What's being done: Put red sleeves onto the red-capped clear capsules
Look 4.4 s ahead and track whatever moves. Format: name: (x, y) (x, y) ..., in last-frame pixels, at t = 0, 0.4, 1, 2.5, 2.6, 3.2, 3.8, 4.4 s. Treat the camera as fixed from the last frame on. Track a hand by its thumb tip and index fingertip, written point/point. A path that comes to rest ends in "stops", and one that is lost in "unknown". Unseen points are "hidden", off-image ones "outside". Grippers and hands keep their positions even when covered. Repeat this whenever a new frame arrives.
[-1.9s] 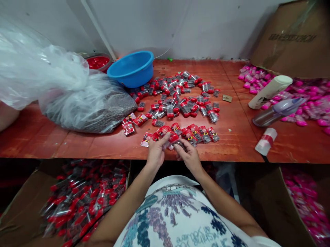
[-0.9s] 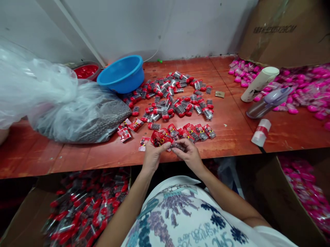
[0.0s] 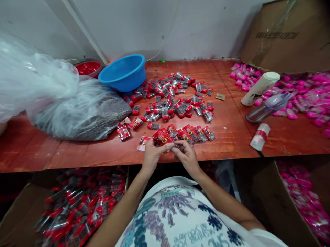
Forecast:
left hand: (173, 145)/(167, 141) (170, 143)/(164, 138) (171, 147)/(164, 141) (171, 144)/(163, 138) (172, 144)/(162, 138) (167, 140)/(163, 135) (171, 146)/(163, 137) (173, 149)/(168, 140)

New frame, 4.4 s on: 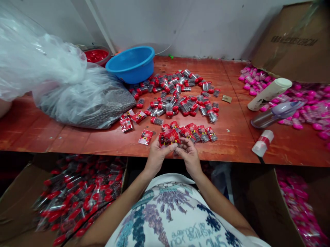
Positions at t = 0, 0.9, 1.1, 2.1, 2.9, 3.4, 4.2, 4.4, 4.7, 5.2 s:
red-capped clear capsule: (176, 141) (174, 144) (174, 143) (174, 143) (176, 144) (176, 144) (176, 134) (177, 132) (189, 136) hidden
red-capped clear capsule: hidden hidden hidden hidden hidden (215, 114) (215, 114) (215, 114) (216, 109) (182, 136)
left hand: (176, 145)/(171, 136) (174, 143)/(167, 135) (174, 142)/(166, 135) (173, 144)/(164, 132) (177, 146)/(172, 134) (176, 146)/(174, 141) (175, 136)/(171, 133) (176, 136)/(174, 132) (172, 136)/(169, 134) (168, 130)/(168, 129)
right hand: (176, 149)/(179, 140) (174, 152)/(175, 139) (172, 152)/(175, 140) (176, 151)/(177, 143) (178, 149)/(178, 144) (176, 148)/(178, 147) (174, 140)/(175, 127) (180, 136)/(178, 124) (211, 114)/(213, 110) (188, 137)/(189, 127)

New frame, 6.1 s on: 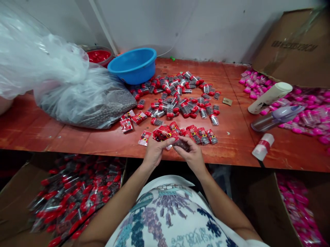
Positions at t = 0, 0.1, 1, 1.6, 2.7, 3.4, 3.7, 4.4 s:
red-capped clear capsule: (214, 120) (214, 120) (214, 120) (214, 120) (181, 143) (180, 143) stops
left hand: (175, 139)/(170, 130) (176, 142)/(170, 129) (176, 146)/(172, 138) (170, 137)/(167, 131) (169, 130)/(163, 129) (175, 138)/(168, 131) (176, 141)/(167, 127) (176, 143)/(171, 131)
right hand: (175, 148)/(177, 138) (176, 148)/(178, 138) (174, 147)/(173, 140) (173, 142)/(175, 130) (177, 147)/(180, 134) (176, 147)/(178, 132) (176, 148)/(176, 135) (176, 150)/(177, 138)

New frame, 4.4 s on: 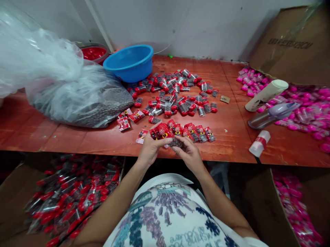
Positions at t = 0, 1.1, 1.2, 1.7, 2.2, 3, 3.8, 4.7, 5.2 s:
stack of red printed sleeves: (159, 133) (172, 139) (173, 134) (172, 133) (166, 131) stops
red-capped clear capsule: (175, 141) (188, 136) hidden hidden hidden hidden hidden hidden hidden
red-capped clear capsule: (201, 110) (201, 110) (201, 110) (203, 109) (200, 114) (182, 137) (182, 136) (181, 139) (180, 139)
left hand: (173, 141)/(169, 129) (177, 136)/(174, 128) (179, 134)/(177, 126) (175, 134)/(171, 130) (166, 129)/(164, 128) (167, 130)/(165, 129) (170, 132)/(166, 129) stops
right hand: (174, 148)/(174, 136) (200, 133)/(204, 127) (184, 140)/(188, 127) (202, 109)/(201, 107) (197, 126)/(197, 116) (180, 143)/(183, 129) (181, 141)/(184, 128) (180, 145)/(182, 131) (179, 145)/(180, 131)

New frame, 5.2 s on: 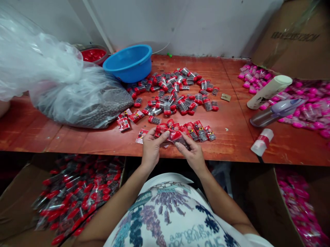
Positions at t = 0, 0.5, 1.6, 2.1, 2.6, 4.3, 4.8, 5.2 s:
red-capped clear capsule: (178, 139) (175, 142) (175, 142) (174, 141) (185, 136) hidden hidden hidden
bunch of red-sleeved capsules: (191, 130) (191, 130) (191, 130) (191, 130) (184, 131) (217, 176) hidden hidden
left hand: (169, 132)/(165, 129) (172, 135)/(167, 129) (174, 140)/(168, 132) (175, 143)/(169, 132) (170, 142)/(157, 125) (200, 175)/(201, 165) (142, 146)/(141, 143) (144, 138)/(139, 135)
right hand: (178, 145)/(178, 131) (173, 150)/(172, 135) (173, 148)/(174, 137) (173, 148)/(175, 141) (193, 138)/(203, 121) (212, 187)/(211, 184) (212, 232)/(202, 219) unknown

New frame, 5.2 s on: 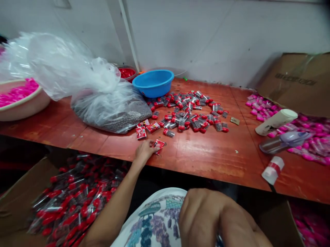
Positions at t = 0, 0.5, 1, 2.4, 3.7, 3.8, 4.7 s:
stack of red printed sleeves: (159, 146) (162, 148) (155, 146) (159, 147) (162, 143) (163, 143) (166, 142)
red-capped clear capsule: (169, 133) (169, 133) (168, 133) (176, 151) (176, 152) (177, 152) (179, 151)
left hand: (159, 148)/(154, 145) (164, 150)/(159, 147) (163, 149)/(163, 146) (165, 142)/(163, 142) (172, 144)/(167, 141) (174, 145)/(168, 142) (177, 147)/(173, 145)

